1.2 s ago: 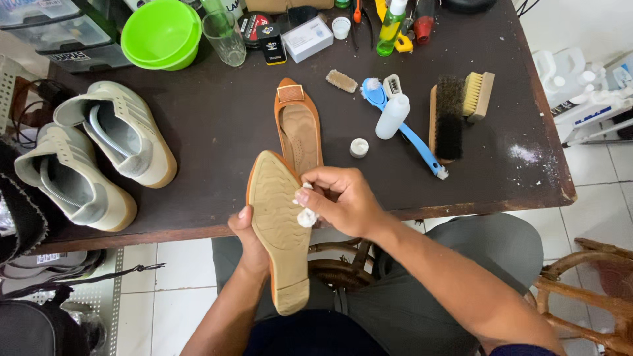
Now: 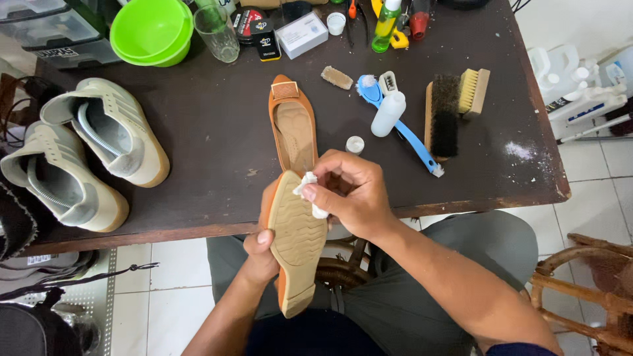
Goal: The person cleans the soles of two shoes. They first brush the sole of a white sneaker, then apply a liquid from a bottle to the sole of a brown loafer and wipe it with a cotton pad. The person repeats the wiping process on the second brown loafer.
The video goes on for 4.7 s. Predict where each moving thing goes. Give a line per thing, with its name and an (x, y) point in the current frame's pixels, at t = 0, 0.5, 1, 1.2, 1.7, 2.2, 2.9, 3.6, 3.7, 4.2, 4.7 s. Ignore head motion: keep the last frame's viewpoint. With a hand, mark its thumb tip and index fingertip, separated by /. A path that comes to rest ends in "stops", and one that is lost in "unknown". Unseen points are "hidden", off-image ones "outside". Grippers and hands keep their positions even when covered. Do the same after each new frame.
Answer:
brown loafer with tan sole: (296, 240) (305, 250) (308, 249) (304, 245) (306, 239) (299, 236) (292, 200) (314, 220) (315, 224) (298, 207) (308, 220)
white cotton pad: (313, 195) (323, 189) (320, 190) (331, 199) (315, 177) (322, 195) (307, 139) (332, 157) (344, 153) (333, 159) (313, 150)
left hand: (275, 239)/(292, 177) (288, 242)/(322, 193) (284, 235)/(326, 193) (283, 233)/(317, 182) (288, 218)/(325, 187) (280, 215)/(315, 180) (268, 185)/(299, 137) (295, 194)/(325, 152) (299, 197)/(325, 157) (273, 177)/(313, 163) (302, 184)/(321, 153)
right hand: (306, 194)/(310, 183) (310, 177)/(318, 196) (310, 180)/(326, 197) (311, 195)/(321, 195) (310, 161)/(319, 178) (305, 200)/(310, 186) (309, 129)/(309, 144) (348, 156)/(329, 153) (351, 155)/(339, 145) (332, 162)/(335, 153) (314, 164)/(311, 146)

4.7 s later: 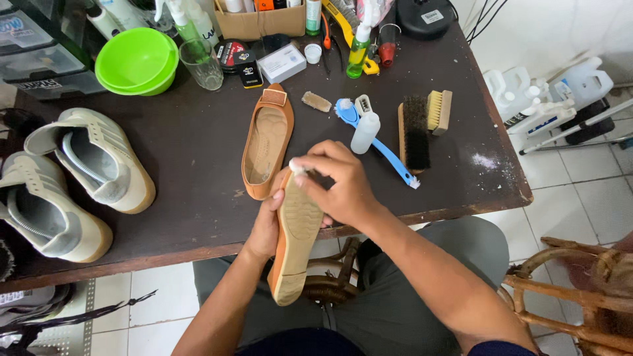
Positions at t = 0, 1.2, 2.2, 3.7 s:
white cotton pad: (297, 167) hidden (298, 172) (278, 186)
left hand: (288, 199)/(304, 170) (279, 161)/(306, 169) (277, 184)/(301, 162) (278, 188)/(302, 192)
right hand: (298, 180)/(294, 164) (272, 200)/(270, 197) (304, 177)/(301, 170) (282, 188)/(278, 191)

